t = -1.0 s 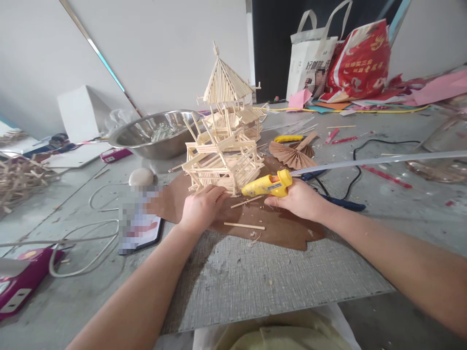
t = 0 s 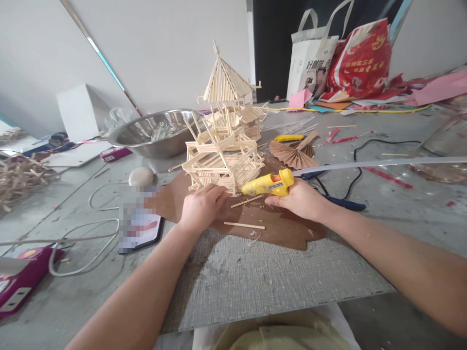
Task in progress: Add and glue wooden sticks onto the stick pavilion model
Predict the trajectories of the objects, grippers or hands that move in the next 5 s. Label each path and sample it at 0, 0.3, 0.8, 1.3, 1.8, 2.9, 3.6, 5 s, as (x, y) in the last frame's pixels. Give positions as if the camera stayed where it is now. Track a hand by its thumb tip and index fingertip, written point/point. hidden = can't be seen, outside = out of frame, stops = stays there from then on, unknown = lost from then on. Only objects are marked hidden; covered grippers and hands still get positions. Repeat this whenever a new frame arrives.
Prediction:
yellow hot glue gun: (271, 183) (272, 184) (270, 183) (265, 190) (263, 194) (269, 191) (278, 190) (306, 147)
left hand: (227, 194)/(223, 195) (227, 194)/(224, 193) (229, 195)/(226, 192) (230, 194)/(226, 192) (230, 194)/(225, 191) (229, 195)/(225, 191) (227, 201)/(229, 190) (179, 185)/(189, 178)
right hand: (266, 201)/(265, 195) (268, 201)/(267, 194) (267, 199)/(269, 194) (263, 201)/(266, 193) (263, 205)/(269, 199) (266, 202)/(273, 195) (269, 201)/(274, 192) (299, 151)/(306, 151)

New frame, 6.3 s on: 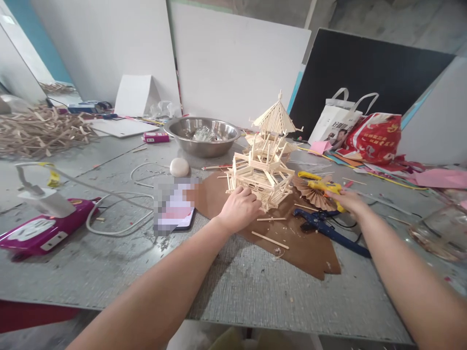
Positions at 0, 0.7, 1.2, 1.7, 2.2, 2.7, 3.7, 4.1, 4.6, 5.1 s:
yellow hot glue gun: (327, 189) (329, 188) (324, 188) (317, 196) (308, 201) (297, 209) (332, 192) (323, 194) (333, 197) (333, 197)
blue pipe cutter: (323, 226) (323, 226) (323, 226) (323, 226) (323, 226) (323, 226) (323, 226) (323, 226) (323, 226) (313, 216)
left hand: (263, 211)/(254, 210) (264, 210)/(254, 208) (263, 211)/(258, 206) (263, 210)/(257, 207) (261, 210)/(258, 207) (261, 213)/(257, 211) (262, 216)/(259, 210) (233, 177)/(235, 180) (233, 174)/(240, 177) (262, 193)/(263, 192)
right hand: (325, 192)/(330, 197) (321, 199)/(325, 200) (319, 201)/(319, 198) (317, 211)/(316, 207) (310, 216)/(310, 215) (300, 223)/(303, 225) (328, 190)/(328, 194) (330, 193)/(330, 195) (289, 218)/(285, 206) (305, 214)/(299, 206)

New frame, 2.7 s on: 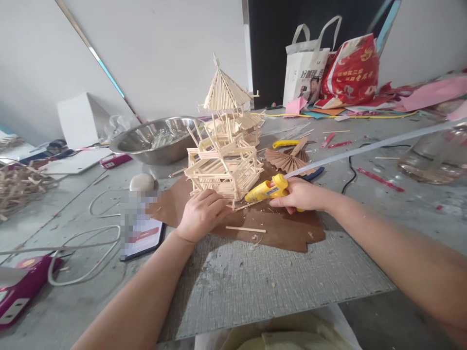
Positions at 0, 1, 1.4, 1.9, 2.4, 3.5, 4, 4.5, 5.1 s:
yellow hot glue gun: (269, 190) (307, 157) (297, 163) (307, 162) stops
blue pipe cutter: (310, 178) (310, 178) (310, 178) (310, 178) (289, 191) (303, 194) (318, 215) stops
thin wooden stick: (245, 229) (245, 229) (245, 229) (245, 229) (245, 229) (235, 230) (230, 242) hidden hidden
left hand: (230, 208)/(227, 207) (232, 212)/(230, 204) (177, 184)/(187, 185) (181, 179)/(199, 177) (212, 192)/(222, 187) (282, 229)/(278, 226) (277, 230)/(273, 221) (274, 224)/(273, 224) (276, 225)/(274, 214)
right hand: (272, 205)/(279, 205) (301, 156)/(304, 159) (300, 160)/(304, 161) (263, 203)/(257, 190) (282, 191)/(275, 183) (305, 200)/(299, 193) (288, 197)/(295, 196) (282, 197)/(284, 197) (274, 202)/(275, 202)

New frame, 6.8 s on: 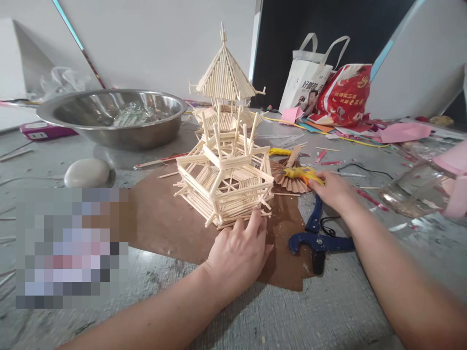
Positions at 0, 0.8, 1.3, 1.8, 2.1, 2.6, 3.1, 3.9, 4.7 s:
yellow hot glue gun: (305, 176) (327, 165) (322, 188) (311, 206) (304, 217) (302, 219) (301, 220) (328, 180) (309, 176)
left hand: (265, 245)/(263, 224) (266, 247)/(265, 224) (267, 249)/(264, 226) (269, 251)/(263, 230) (269, 250)/(263, 231) (269, 252)/(262, 234) (269, 252)/(262, 238) (267, 249)/(263, 228) (264, 246)/(261, 228)
right hand: (310, 180)/(315, 177) (316, 182)/(315, 179) (311, 204)/(308, 202) unknown

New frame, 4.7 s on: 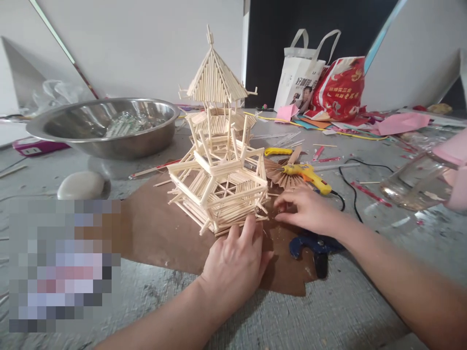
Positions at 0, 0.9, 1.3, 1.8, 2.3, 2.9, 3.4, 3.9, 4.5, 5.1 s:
left hand: (264, 251)/(260, 233) (265, 249)/(261, 229) (272, 261)/(266, 252) (273, 259)/(264, 238) (271, 255)/(265, 236) (269, 250)/(265, 237) (269, 252)/(266, 235) (257, 247)/(255, 238) (251, 241)/(248, 229) (251, 239)/(242, 229)
right hand: (278, 215)/(277, 209) (264, 223)/(263, 221) (264, 219)/(264, 220) (264, 216)/(266, 218) (265, 215)/(266, 218) (264, 216)/(267, 220) (265, 215)/(264, 218) (263, 215)/(264, 219) (264, 213)/(265, 217) (265, 209)/(268, 209)

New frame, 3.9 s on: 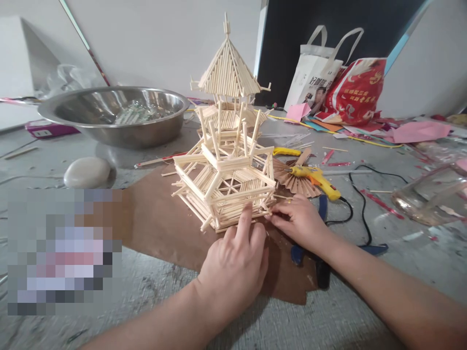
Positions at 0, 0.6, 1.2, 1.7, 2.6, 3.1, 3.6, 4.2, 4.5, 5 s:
left hand: (260, 248)/(258, 239) (254, 241)/(251, 228) (254, 239)/(245, 228) (254, 244)/(246, 230) (254, 246)/(246, 227) (252, 246)/(247, 225) (255, 244)/(246, 227) stops
right hand: (268, 216)/(268, 219) (268, 214)/(269, 218) (271, 209)/(273, 210) (269, 212)/(275, 205) (268, 212)/(272, 203) (267, 213)/(271, 209) (269, 213)/(268, 213) stops

